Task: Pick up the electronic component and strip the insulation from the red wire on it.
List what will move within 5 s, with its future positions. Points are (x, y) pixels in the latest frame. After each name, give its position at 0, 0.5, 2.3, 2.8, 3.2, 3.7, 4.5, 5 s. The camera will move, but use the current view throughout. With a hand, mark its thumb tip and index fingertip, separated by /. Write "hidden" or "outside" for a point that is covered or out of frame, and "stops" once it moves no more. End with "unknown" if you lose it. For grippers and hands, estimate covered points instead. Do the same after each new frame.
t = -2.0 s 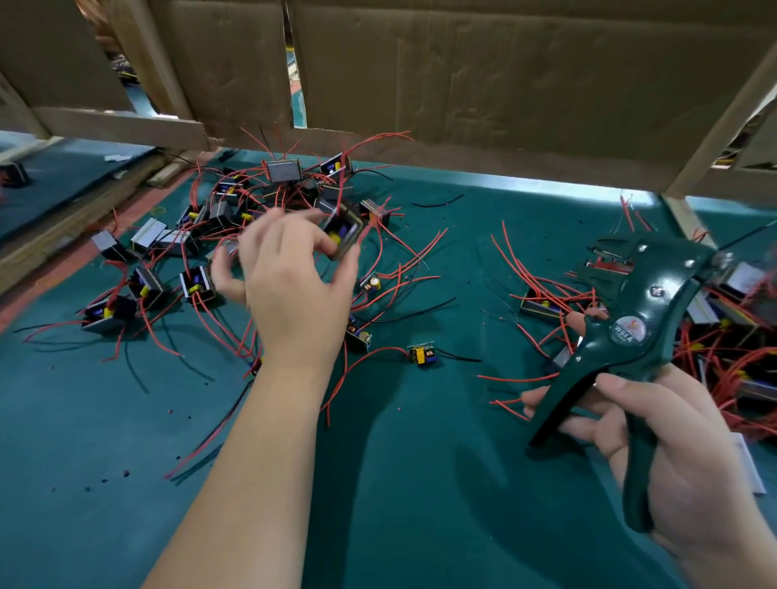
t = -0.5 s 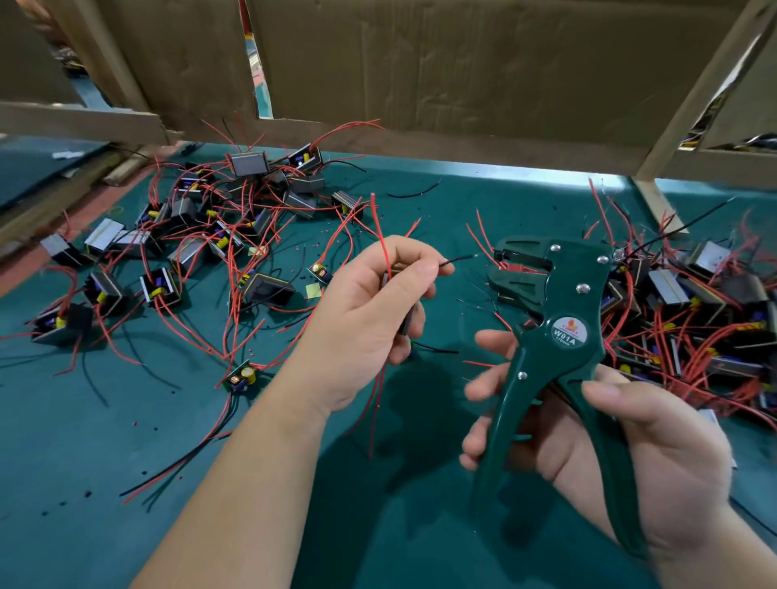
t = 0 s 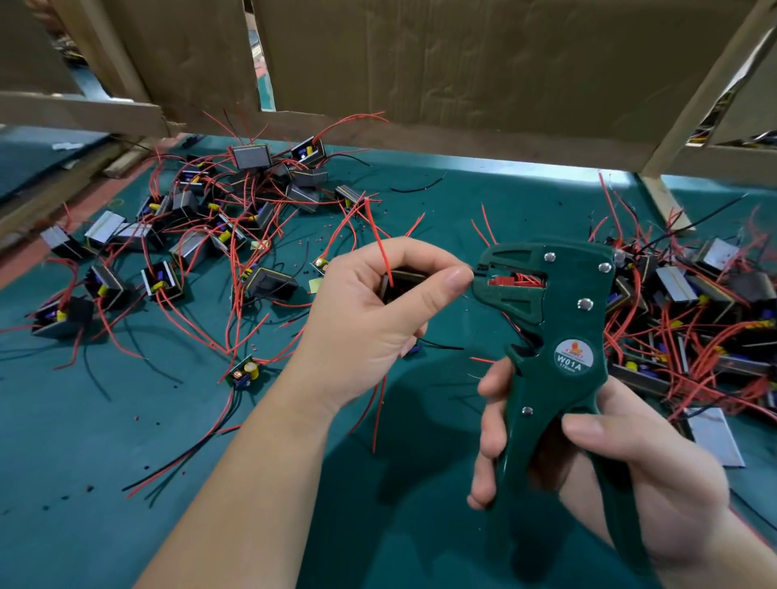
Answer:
green wire stripper: (561, 370) (557, 370) (549, 370) (553, 371) (590, 339) (548, 354) (634, 333) (658, 330)
boxed electronic component with red wires: (403, 287) (404, 287) (387, 294) (386, 296) (439, 331) (466, 316) hidden hidden
boxed electronic component with red wires: (270, 284) (270, 284) (270, 284) (270, 284) (270, 284) (270, 284) (267, 280) (297, 273)
left hand: (469, 275)/(468, 282) (463, 282)/(459, 292) (442, 281)/(455, 286) (443, 283)/(454, 295) (458, 305)/(481, 303) (454, 245)/(531, 277) (275, 285)/(248, 264) (270, 225)/(244, 191)
right hand: (535, 403)/(470, 382) (535, 410)/(481, 396) (498, 397)/(548, 439) (550, 408)/(492, 414) (591, 341)/(515, 344) (572, 395)/(451, 346) (575, 358)/(569, 353) (588, 355)/(575, 341)

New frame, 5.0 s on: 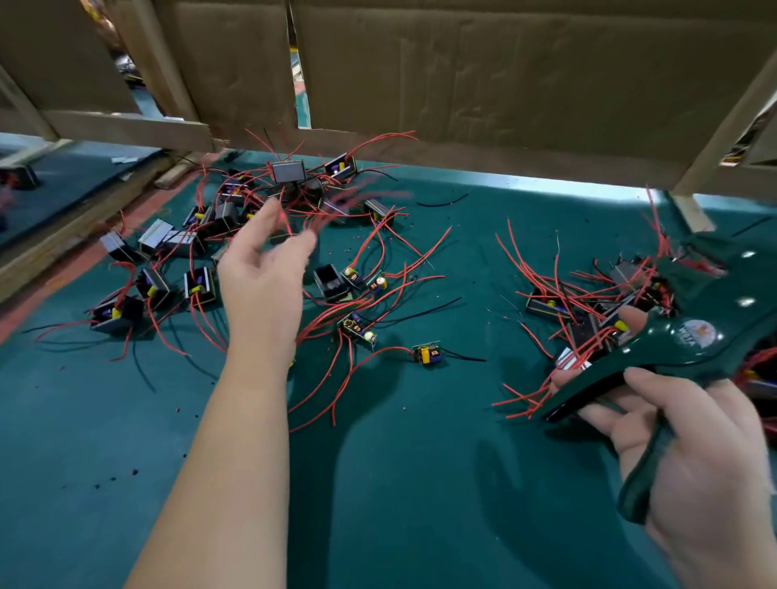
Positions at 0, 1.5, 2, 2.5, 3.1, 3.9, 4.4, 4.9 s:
green wire stripper: (682, 350) (653, 351) (604, 362) (586, 377) (574, 388) (578, 387) (587, 363) (562, 388)
boxed electronic component with red wires: (330, 282) (368, 283) (441, 318) (420, 297) (418, 302) (415, 334) (414, 352) hidden
left hand: (306, 236)/(283, 204) (388, 266)/(390, 272) (443, 261)/(461, 259) (496, 283)/(486, 269) (489, 294)/(487, 294) (456, 262)/(476, 284) (448, 271)/(475, 300) (467, 305)/(477, 330)
right hand: (610, 371)/(597, 357) (609, 383)/(587, 331) (609, 420)/(536, 351) (498, 436)/(443, 373) (555, 428)/(499, 407) (555, 402)/(521, 431) (612, 402)/(522, 374) (513, 414)/(559, 425)

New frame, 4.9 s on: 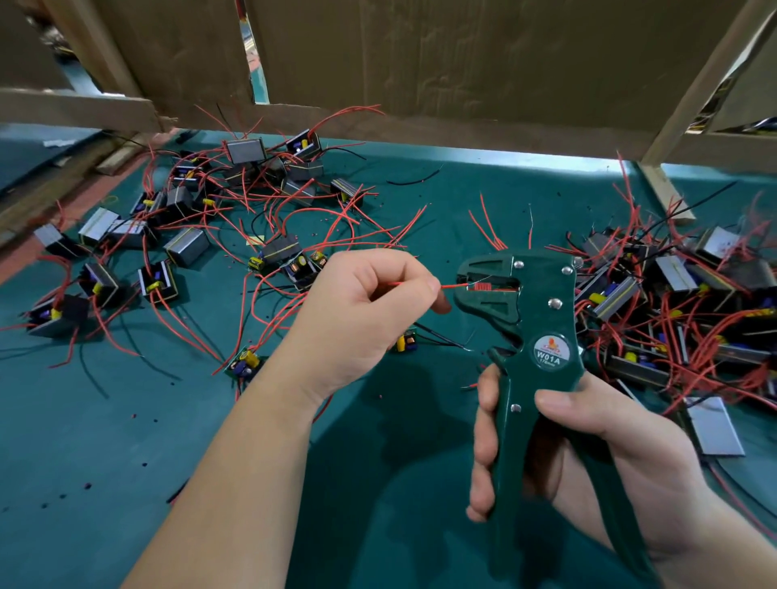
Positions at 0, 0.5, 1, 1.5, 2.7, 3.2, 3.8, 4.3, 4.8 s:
green wire stripper: (540, 367) (537, 367) (536, 369) (541, 374) hidden hidden (516, 364) (580, 332) (577, 332)
boxed electronic component with red wires: (157, 279) (157, 279) (157, 279) (157, 279) (157, 279) (164, 270) (312, 219) (388, 259) (411, 330)
left hand: (440, 286)/(451, 312) (428, 287)/(442, 314) (425, 287)/(438, 314) (437, 290)/(441, 319) (218, 208)/(250, 217) (226, 277)/(203, 287) (318, 201)/(312, 256) (434, 269)/(401, 233) (421, 242)/(453, 252)
right hand: (492, 396)/(539, 407) (520, 411)/(477, 408) (522, 417)/(474, 411) (518, 399)/(484, 417) unknown

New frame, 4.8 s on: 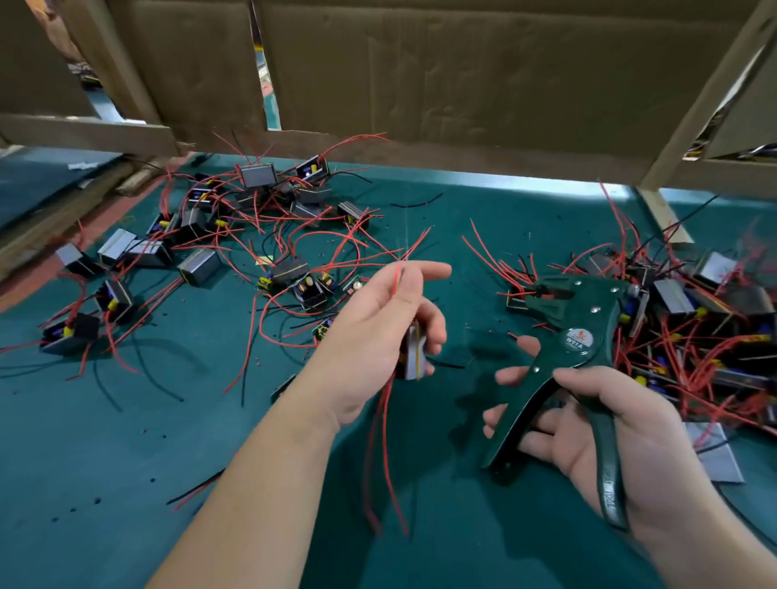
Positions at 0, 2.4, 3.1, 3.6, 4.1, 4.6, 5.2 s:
green wire stripper: (573, 356) hidden (545, 392) (547, 386) (595, 362) (534, 388) (529, 397)
boxed electronic component with red wires: (413, 352) hidden (397, 317) (406, 348) (389, 343) (383, 320) (381, 321)

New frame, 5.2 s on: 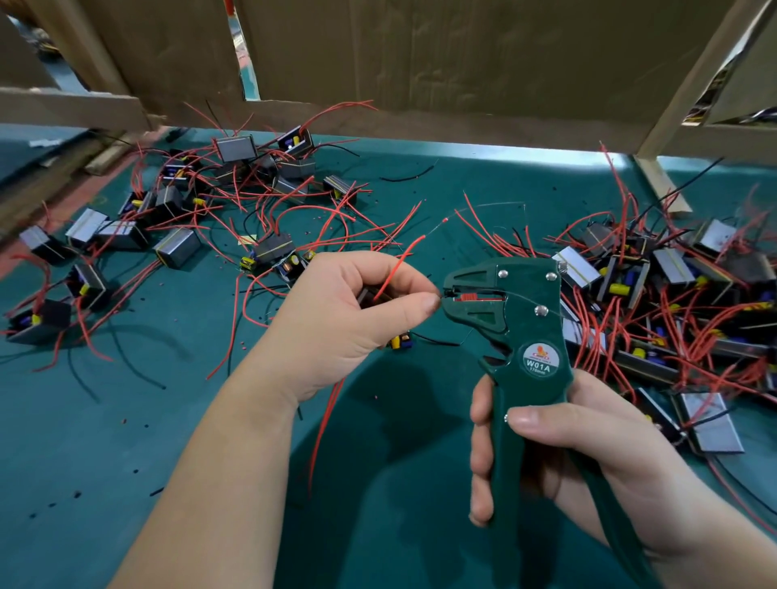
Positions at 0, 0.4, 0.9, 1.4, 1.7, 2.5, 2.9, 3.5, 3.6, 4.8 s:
green wire stripper: (531, 374) (540, 361) (502, 370) hidden hidden (604, 341) (612, 337) (606, 330) (609, 328) (572, 340)
boxed electronic component with red wires: (370, 298) (407, 331) (425, 327) hidden hidden hidden hidden hidden hidden hidden
boxed electronic component with red wires: (177, 247) (177, 247) (177, 247) (177, 247) (190, 244) (216, 239) (202, 206) (351, 276) (357, 276) (402, 335)
left hand: (432, 303)/(432, 304) (421, 274)/(452, 296) (436, 269)/(450, 286) unknown
right hand: (506, 425)/(468, 414) (471, 376)/(485, 406) (515, 421)/(401, 389) unknown

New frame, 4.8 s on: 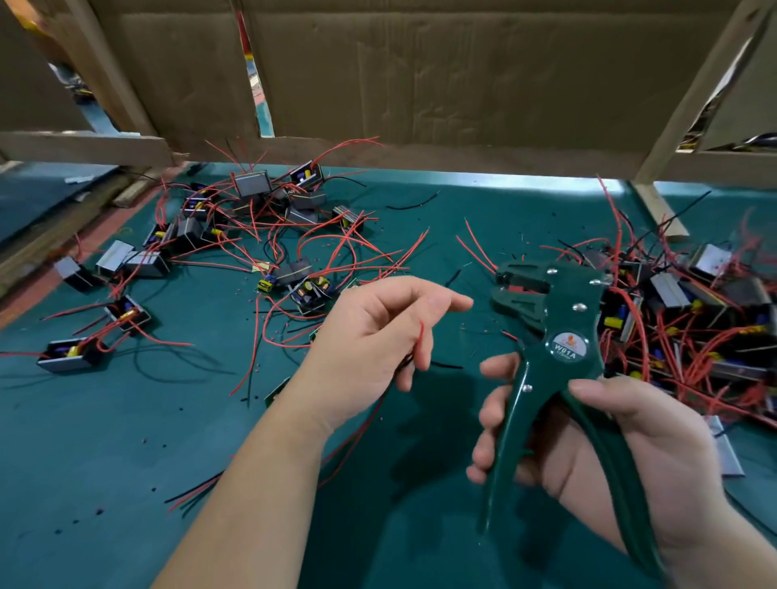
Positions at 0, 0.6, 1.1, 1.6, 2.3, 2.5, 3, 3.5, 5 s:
green wire stripper: (559, 364) (537, 377) (537, 380) (538, 383) (567, 361) (528, 379) (517, 394) (528, 394) hidden
left hand: (442, 292)/(467, 305) (441, 294)/(443, 298) (447, 303)/(450, 302) (446, 300)/(454, 305) (426, 305)/(426, 311) (415, 289)/(413, 293) (392, 262)/(393, 268) (411, 272)/(410, 276) unknown
right hand: (587, 410)/(474, 375) (566, 410)/(460, 395) unknown

